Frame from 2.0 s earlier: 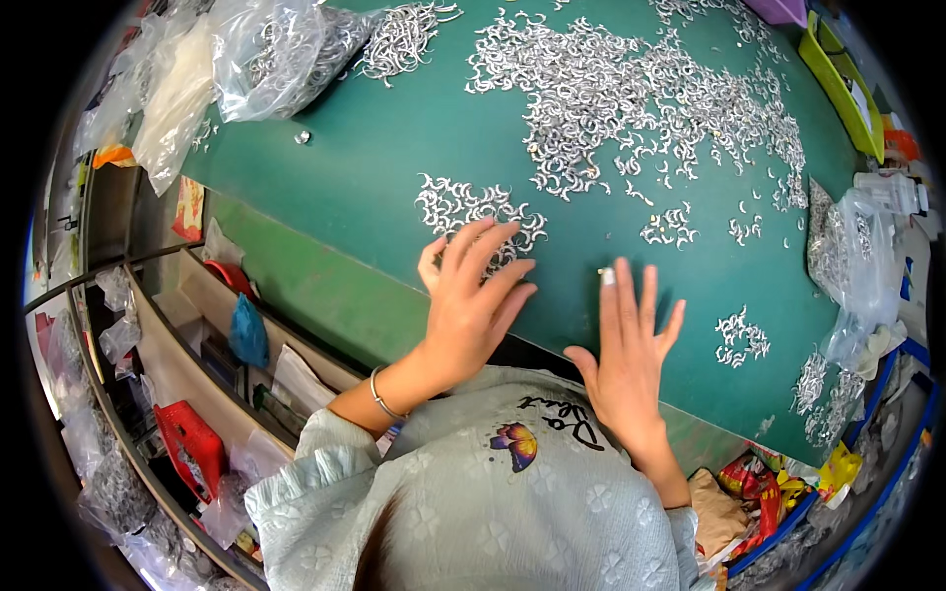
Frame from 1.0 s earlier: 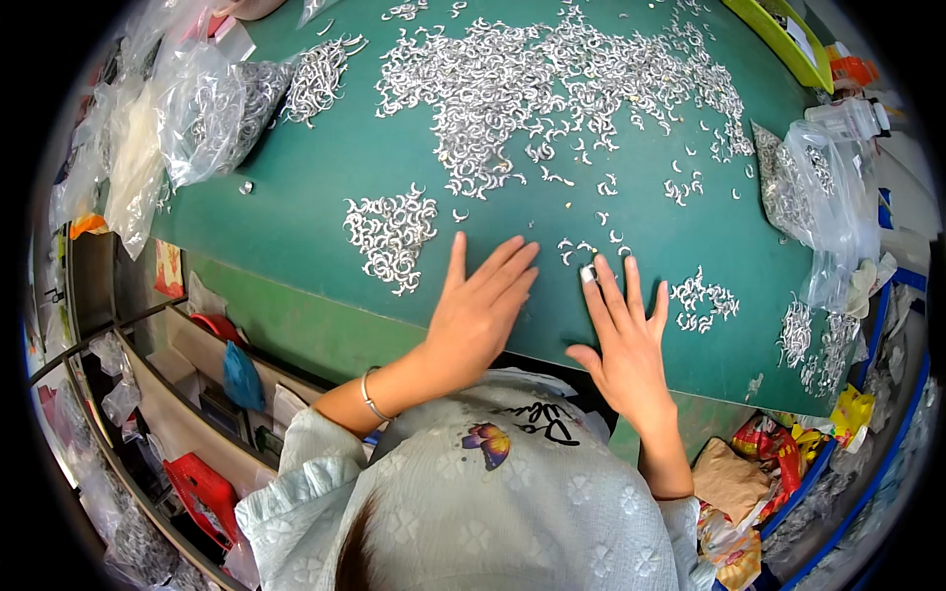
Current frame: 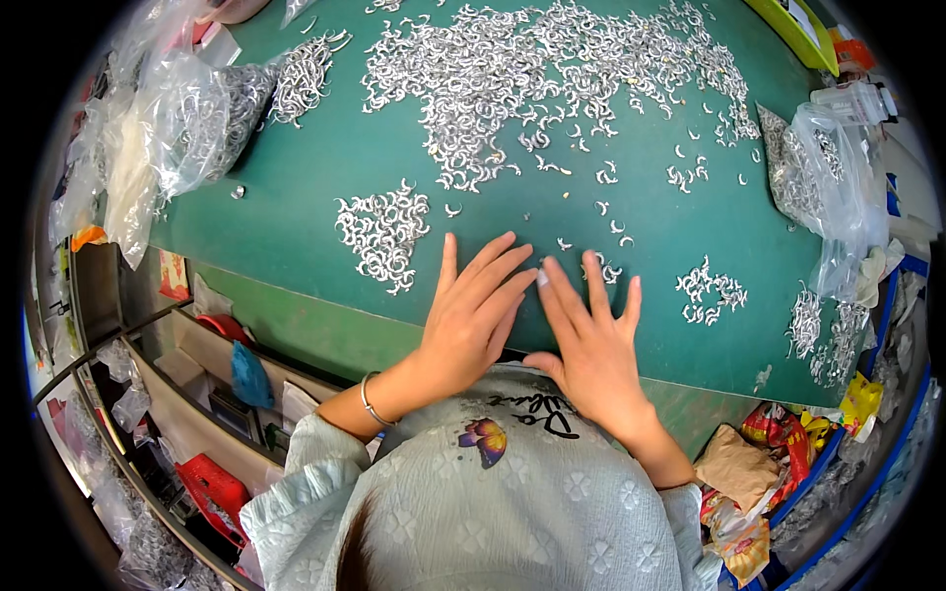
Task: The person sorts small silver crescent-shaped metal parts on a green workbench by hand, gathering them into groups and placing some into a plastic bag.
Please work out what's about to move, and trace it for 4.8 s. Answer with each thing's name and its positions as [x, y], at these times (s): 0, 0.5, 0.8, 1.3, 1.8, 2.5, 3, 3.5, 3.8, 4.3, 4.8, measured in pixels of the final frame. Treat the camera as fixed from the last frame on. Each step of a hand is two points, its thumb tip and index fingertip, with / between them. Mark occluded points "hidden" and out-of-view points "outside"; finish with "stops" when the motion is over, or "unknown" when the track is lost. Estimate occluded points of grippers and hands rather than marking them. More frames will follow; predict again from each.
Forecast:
left hand: [509, 300]/[528, 273] [512, 315]/[524, 286] [525, 315]/[544, 284] [515, 311]/[538, 284] [521, 316]/[541, 288] [516, 304]/[543, 278] [537, 311]/[567, 286] [524, 281]/[543, 254] [524, 289]/[539, 258] [510, 308]/[523, 284] [480, 296]/[491, 279]
right hand: [531, 361]/[546, 281] [554, 377]/[570, 299] [560, 359]/[590, 282] [542, 340]/[580, 261] [570, 392]/[604, 323] [600, 377]/[633, 317] [597, 344]/[627, 283] [560, 355]/[575, 290] [575, 382]/[598, 316] [634, 354]/[674, 301] [548, 299]/[587, 224]

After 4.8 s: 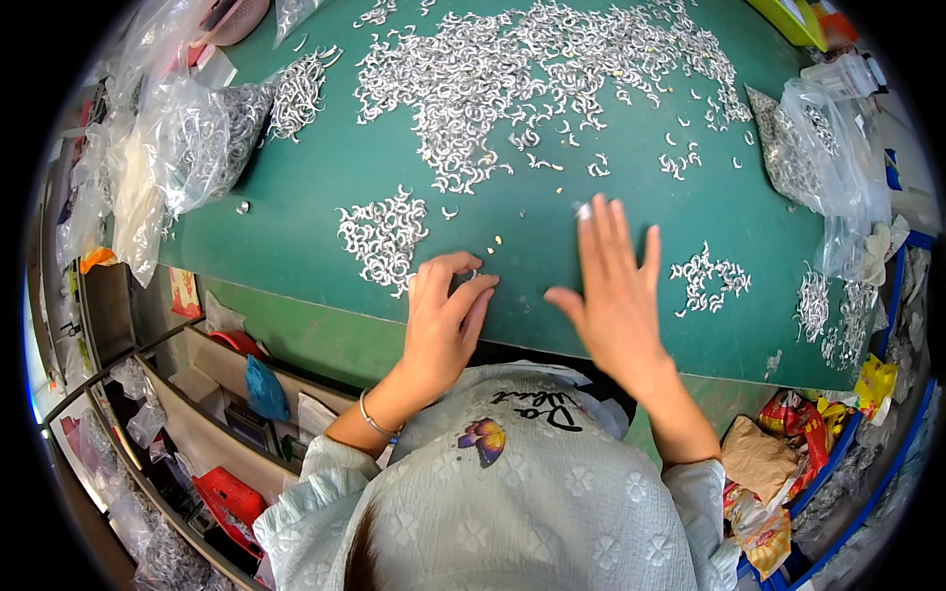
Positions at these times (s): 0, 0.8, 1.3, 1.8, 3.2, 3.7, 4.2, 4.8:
medium pile of silver crescent parts: [383, 238] [383, 238] [383, 238] [383, 238] [383, 238] [383, 238] [374, 235] [366, 223]
left hand: [483, 296]/[492, 279] [483, 299]/[488, 263] [470, 301]/[480, 263] [516, 311]/[531, 287] [457, 306]/[450, 276] [492, 335]/[484, 291] [403, 305]/[382, 276] [400, 260]/[389, 227]
right hand: [550, 295]/[584, 218] [552, 356]/[567, 274] [547, 356]/[560, 280] [549, 375]/[561, 300] [540, 343]/[571, 256] [513, 360]/[512, 295] [425, 326]/[418, 255] [438, 277]/[420, 223]

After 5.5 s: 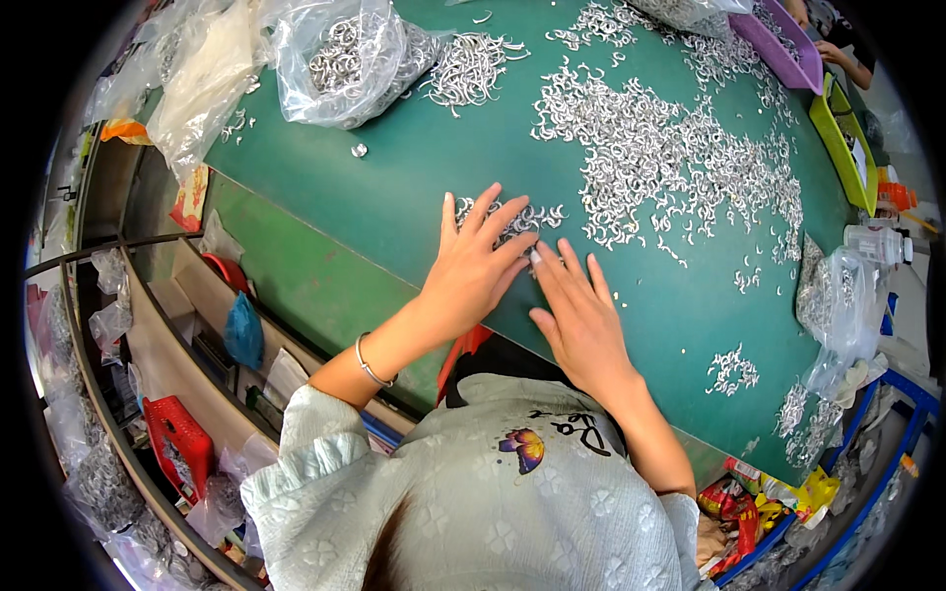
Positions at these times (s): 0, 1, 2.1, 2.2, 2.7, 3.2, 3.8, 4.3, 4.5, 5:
medium pile of silver crescent parts: [503, 222] [493, 232] [495, 229] [497, 226] [501, 232] [467, 191] [439, 177] stops
small bunch of silver crescent parts: [732, 371] [732, 371] [732, 371] [732, 371] [732, 371] [732, 371] [723, 363] [705, 357] [685, 369] [621, 421]
left hand: [515, 260]/[528, 239] [531, 304]/[553, 283] [527, 266]/[536, 257] [526, 262]/[535, 254] [520, 274]/[465, 200] [473, 198]/[461, 147] [622, 339]/[652, 311] [644, 405]/[645, 413] [662, 378]/[672, 409] [623, 372]/[642, 399]
right hand: [536, 316]/[540, 268] [583, 372]/[595, 311] [643, 324]/[684, 279] [659, 317]/[701, 277] [530, 303]/[559, 231] [443, 217]/[476, 157] [750, 378]/[764, 352] [708, 368]/[718, 333] [679, 390]/[688, 357] [625, 456]/[633, 429]

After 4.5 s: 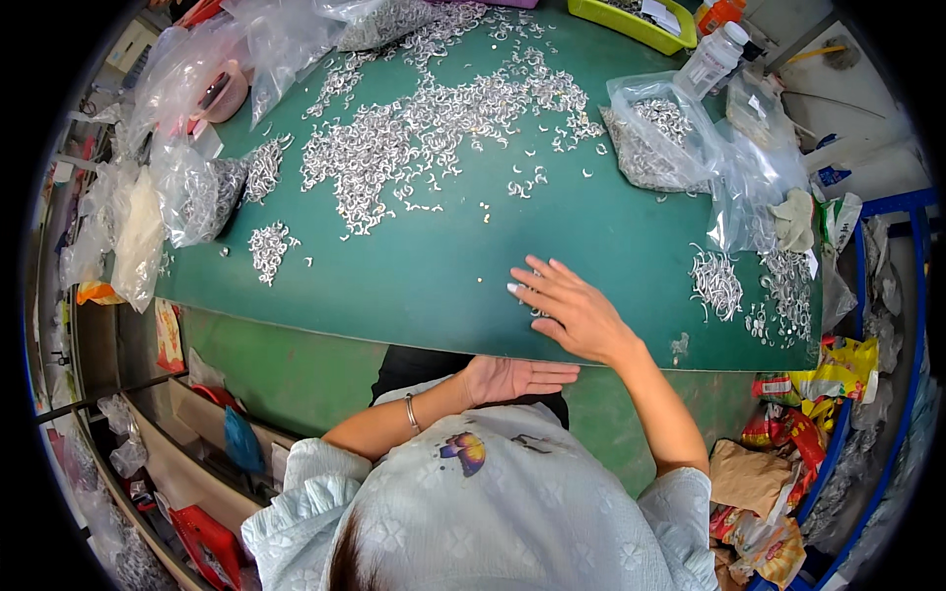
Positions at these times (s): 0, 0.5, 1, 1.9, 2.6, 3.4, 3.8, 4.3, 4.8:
small bunch of silver crescent parts: [535, 303] [523, 387] [484, 369] hidden hidden hidden hidden hidden hidden
large heap of silver metal parts: [411, 136] [411, 136] [411, 136] [411, 136] [438, 144] [421, 163] stops
clear plastic bag of silver parts: [377, 19] [377, 19] [377, 19] [377, 19] [377, 19] outside stops
left hand: [522, 324]/[568, 352] [512, 341]/[544, 359] [505, 334]/[522, 357] [596, 108]/[612, 112] [414, 148]/[397, 122] [369, 7]/[366, 4] outside outside [440, 80]/[439, 60]
right hand: [533, 325]/[516, 288] [519, 415]/[504, 383] [618, 311]/[620, 288] [622, 301]/[623, 284] [494, 123]/[509, 95] [470, 23]/[465, 6] [471, 50]/[467, 38] [447, 85]/[448, 60] [442, 67]/[446, 45]

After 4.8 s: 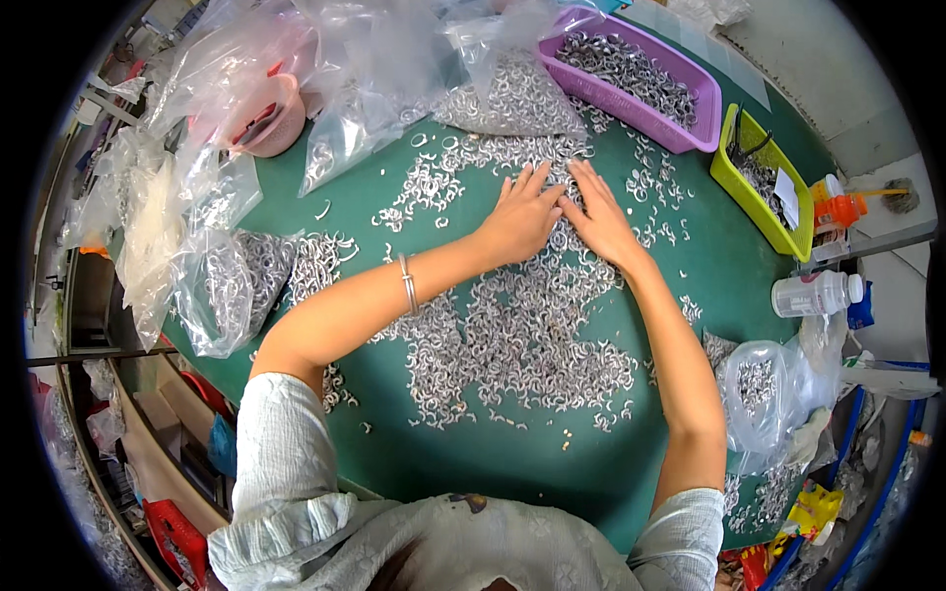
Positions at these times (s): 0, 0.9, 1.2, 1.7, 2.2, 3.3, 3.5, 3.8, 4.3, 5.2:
large heap of silver metal parts: [517, 332] [516, 356] [513, 355] [510, 368] [520, 369] stops
left hand: [555, 215]/[560, 184] [520, 366]/[538, 335] [531, 392]/[550, 356] [539, 421]/[565, 400] [533, 437]/[565, 425] [525, 439]/[540, 429] [523, 444]/[533, 440] [520, 430]/[530, 424] [499, 441]/[503, 418] [508, 439]/[509, 434]
right hand: [561, 198]/[571, 163] [567, 418]/[565, 387] [580, 431]/[577, 404] [593, 390]/[619, 350] [603, 443]/[605, 431] [652, 434]/[645, 420] [620, 426]/[621, 417] [608, 430]/[617, 426] [582, 460]/[580, 448] [602, 436]/[602, 424]

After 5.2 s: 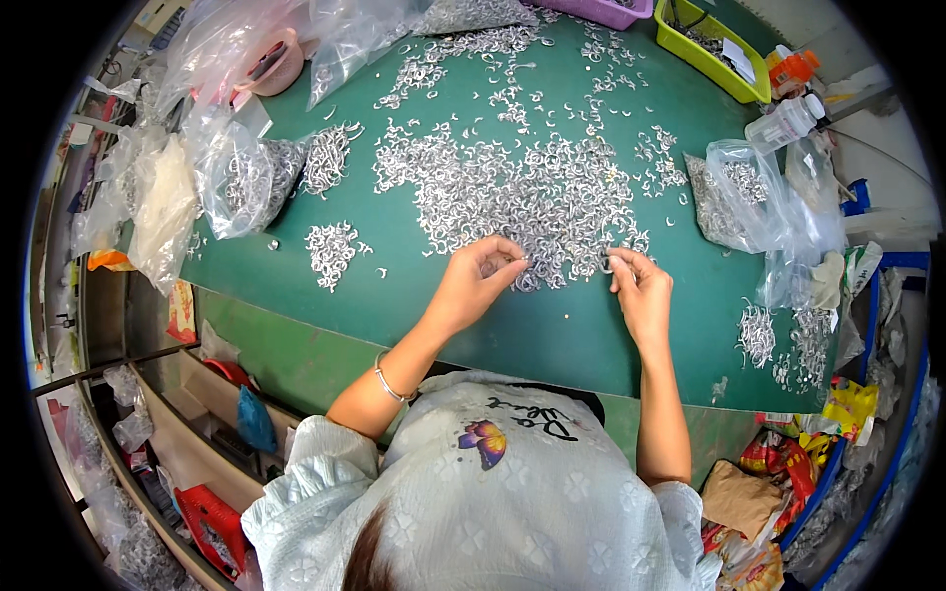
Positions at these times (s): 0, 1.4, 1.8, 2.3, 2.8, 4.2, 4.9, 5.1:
left hand: [520, 262]/[521, 260] [532, 262]/[528, 246] [529, 259]/[525, 251] [521, 251]/[533, 255] [586, 238]/[583, 228] [566, 271]/[572, 259] [562, 345]/[572, 347] [535, 319]/[542, 319]
right hand: [614, 261]/[611, 253] [620, 266]/[633, 250] [620, 270]/[638, 259] [664, 267]/[663, 275] [659, 271]/[667, 281] [623, 285]/[643, 285] [651, 283]/[663, 282] [692, 288]/[683, 298]

